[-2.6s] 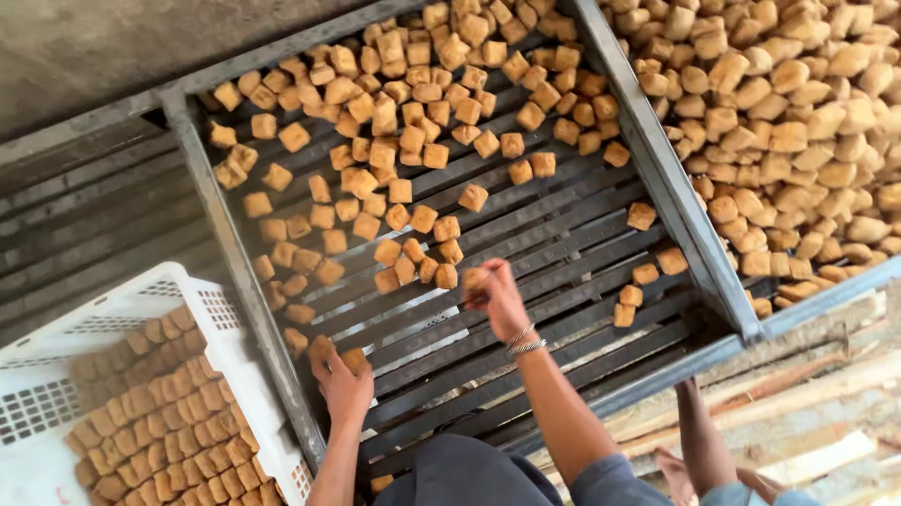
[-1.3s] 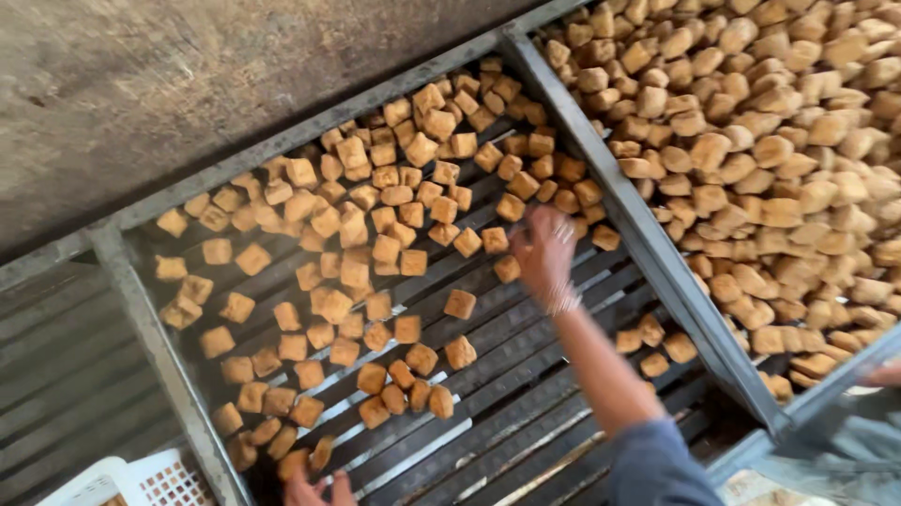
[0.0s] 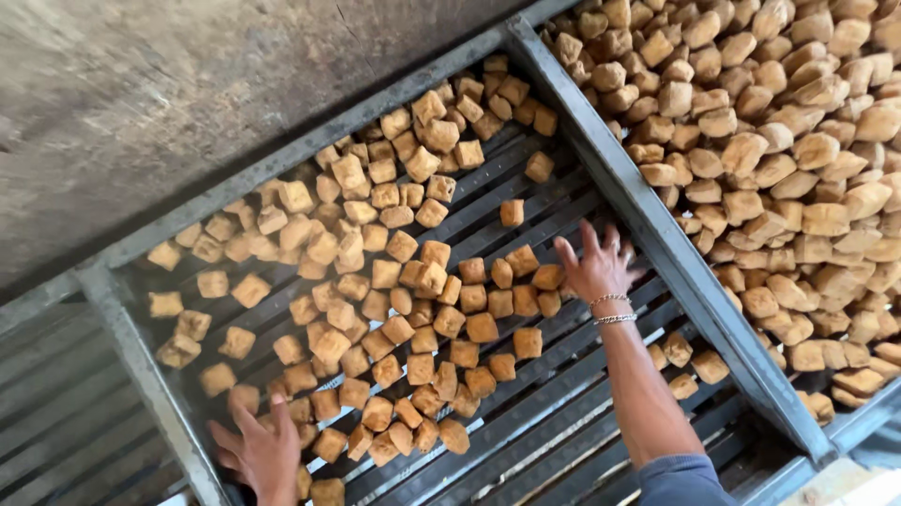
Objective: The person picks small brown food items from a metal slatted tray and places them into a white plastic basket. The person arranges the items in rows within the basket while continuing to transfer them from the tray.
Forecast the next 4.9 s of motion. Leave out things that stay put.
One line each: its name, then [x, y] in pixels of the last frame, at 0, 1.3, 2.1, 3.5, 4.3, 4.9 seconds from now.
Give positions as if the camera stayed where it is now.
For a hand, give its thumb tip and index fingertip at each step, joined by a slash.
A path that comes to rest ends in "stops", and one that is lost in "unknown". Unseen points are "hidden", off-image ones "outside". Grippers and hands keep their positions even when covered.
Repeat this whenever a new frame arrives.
handful of fried tofu cubes: hidden [502, 371] [480, 430] outside outside hidden
left hand: [281, 407]/[236, 400] outside outside outside outside outside
right hand: [552, 252]/[576, 232] [500, 359]/[508, 350] [475, 443]/[487, 420] outside outside outside

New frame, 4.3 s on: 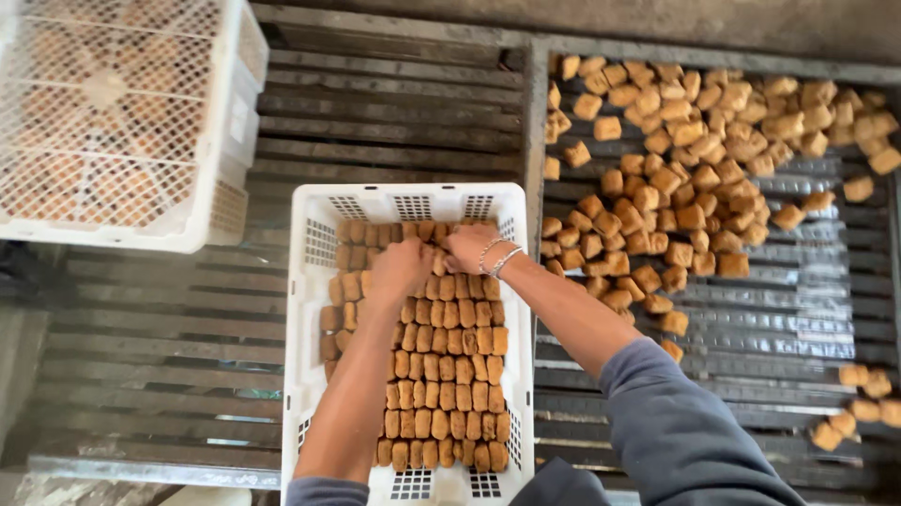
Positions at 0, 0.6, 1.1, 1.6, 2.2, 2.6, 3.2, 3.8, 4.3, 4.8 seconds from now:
white plastic basket with rows of tofu: [408, 349] [408, 349] [408, 349] [408, 349] [408, 349] [408, 349] [408, 349] [408, 349] [408, 349] [391, 315]
handful of fried tofu cubes: hidden [668, 370] [681, 338] [691, 314] [603, 311] [611, 312] [617, 319] [348, 230] [360, 232] hidden
left hand: [426, 252]/[419, 253] [425, 267]/[416, 255] [416, 270]/[407, 251] [421, 272]/[412, 252] [415, 278]/[406, 259] [417, 274]/[405, 254] [431, 275]/[415, 253] [351, 262]/[355, 247] [352, 215]/[338, 226] [304, 287]/[283, 271]
right hand: [447, 262]/[452, 251] [656, 378]/[674, 362] [668, 359]/[679, 340] [673, 328]/[695, 309] [595, 335]/[609, 310] [594, 328]/[622, 298] [586, 324]/[646, 305] [362, 245]/[348, 245] [374, 251]/[370, 244] [661, 328]/[655, 316]

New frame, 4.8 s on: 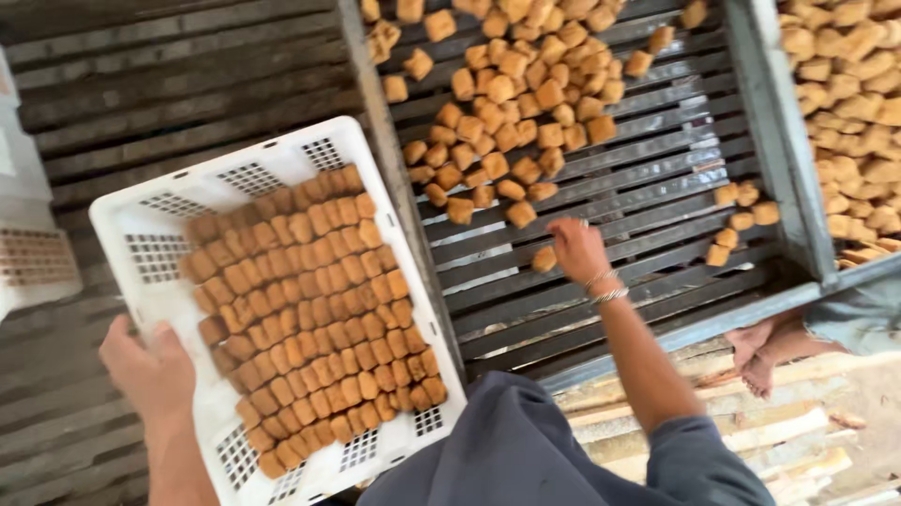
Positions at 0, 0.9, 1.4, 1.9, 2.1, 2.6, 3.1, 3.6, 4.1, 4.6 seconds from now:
white plastic basket with rows of tofu: [282, 316] [289, 323] [280, 319] [289, 328] [290, 328] [284, 332] [299, 331] [303, 324] [292, 322] [292, 322]
handful of fried tofu cubes: hidden [529, 227] [533, 163] [491, 163] [514, 162] [499, 193] [506, 188] [439, 201] [292, 193] [310, 205]
left hand: [164, 325]/[130, 316] [173, 329]/[159, 336] [170, 329]/[151, 338] [176, 327]/[155, 336] [173, 329]/[153, 337] [169, 329]/[156, 336] [169, 326]/[149, 330] [169, 327]/[149, 330] [220, 246]/[217, 229] [284, 211]/[281, 214]
right hand: [550, 230]/[542, 220] [528, 252]/[538, 236] [519, 186]/[534, 161] [482, 183]/[496, 142] [495, 182]/[530, 147] [483, 205]/[517, 179] [477, 199]/[517, 173] [450, 237]/[436, 206] [347, 198]/[287, 202] [325, 221]/[306, 211]

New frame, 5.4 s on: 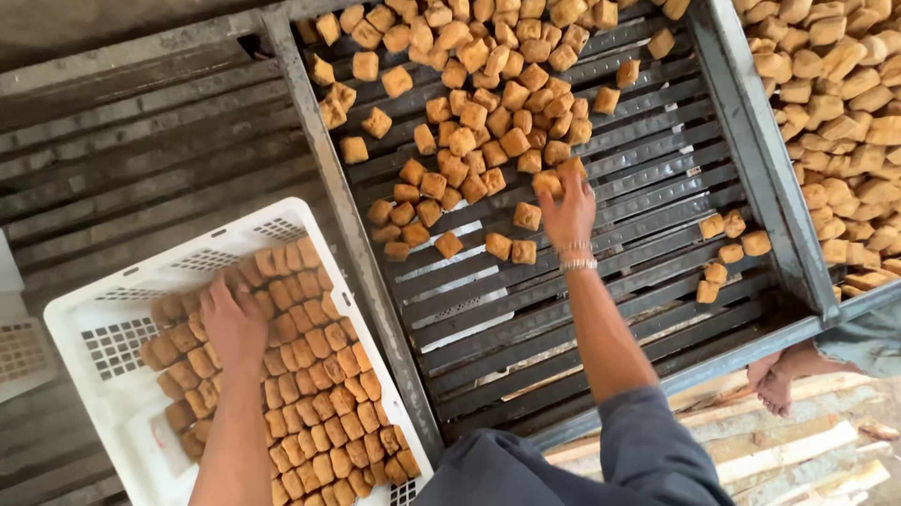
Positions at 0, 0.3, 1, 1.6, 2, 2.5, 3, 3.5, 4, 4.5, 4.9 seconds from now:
handful of fried tofu cubes: [559, 179] [527, 215] [450, 239] [519, 253] [502, 165] [489, 140] [144, 327] [167, 307] [169, 317] hidden hidden
left hand: [242, 290]/[222, 271] [240, 290]/[221, 271] [241, 291]/[218, 272] [237, 298]/[215, 280] [234, 303]/[210, 283] [217, 339]/[197, 322] [103, 370]/[90, 351] [142, 302]/[144, 299] [142, 317]/[126, 305] [166, 289]/[153, 289] [342, 124]/[326, 111]
right hand: [538, 194]/[552, 181] [507, 225]/[526, 204] [442, 260]/[450, 235] [523, 272]/[518, 250] [486, 191]/[514, 156] [460, 160]/[515, 121] [186, 319]/[132, 341] [197, 311]/[158, 307] [198, 358]/[201, 344] [427, 196]/[430, 186] [598, 23]/[604, 19]

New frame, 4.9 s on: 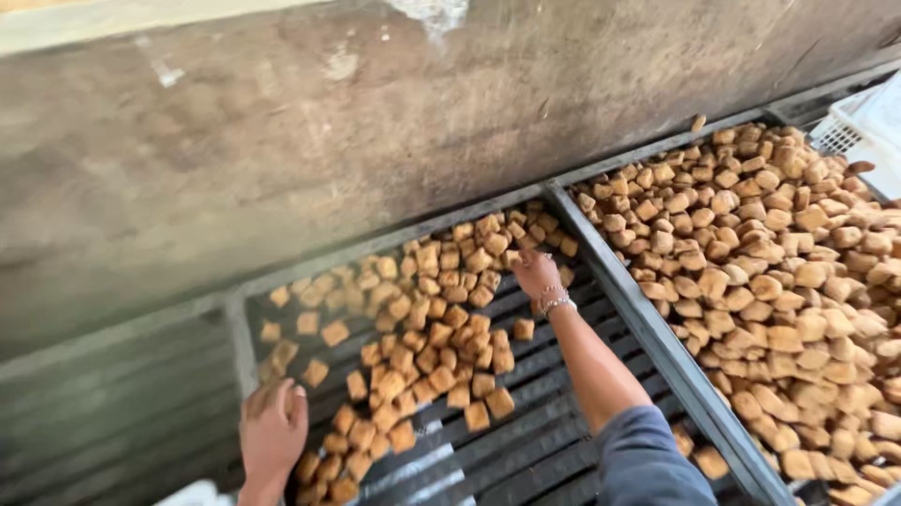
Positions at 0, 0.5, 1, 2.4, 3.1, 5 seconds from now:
loose pile of fried tofu cubes: [429, 323] [430, 322] [435, 388] [428, 411] stops
left hand: [302, 393]/[292, 385] [366, 276]/[338, 272] [402, 372]/[387, 354] [273, 304]/[257, 303] [313, 316]/[297, 310] [322, 418]/[303, 408]
right hand: [512, 263]/[519, 257] [480, 224]/[499, 206] [452, 346]/[456, 318] [491, 227]/[506, 221] [426, 272]/[445, 256] [501, 333]/[526, 318]

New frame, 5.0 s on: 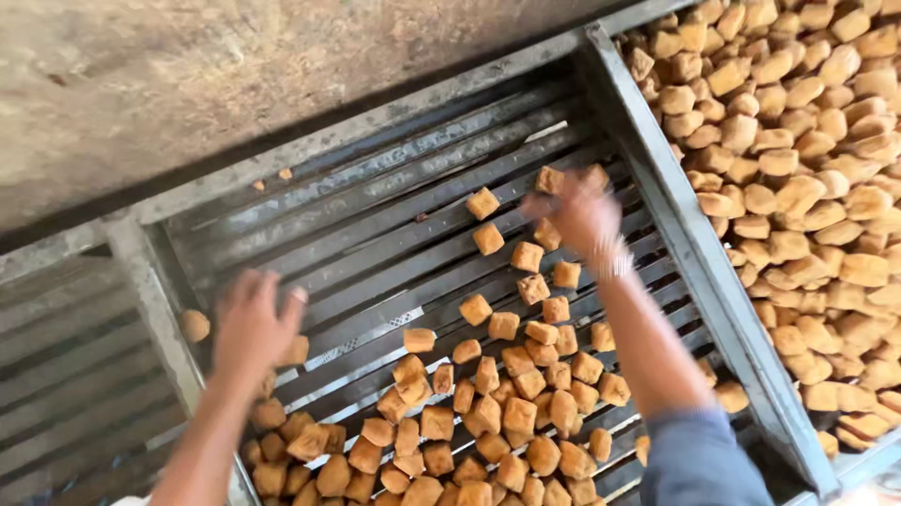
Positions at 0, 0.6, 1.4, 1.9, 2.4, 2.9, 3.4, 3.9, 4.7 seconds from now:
loose pile of fried tofu cubes: [472, 429] [456, 425] outside stops
handful of fried tofu cubes: hidden hidden outside outside outside outside outside [476, 504] outside
left hand: [300, 292]/[276, 274] [398, 343]/[377, 320] outside unknown
right hand: [530, 213]/[566, 195] [431, 360]/[430, 330] outside outside outside outside outside outside/[473, 477] outside

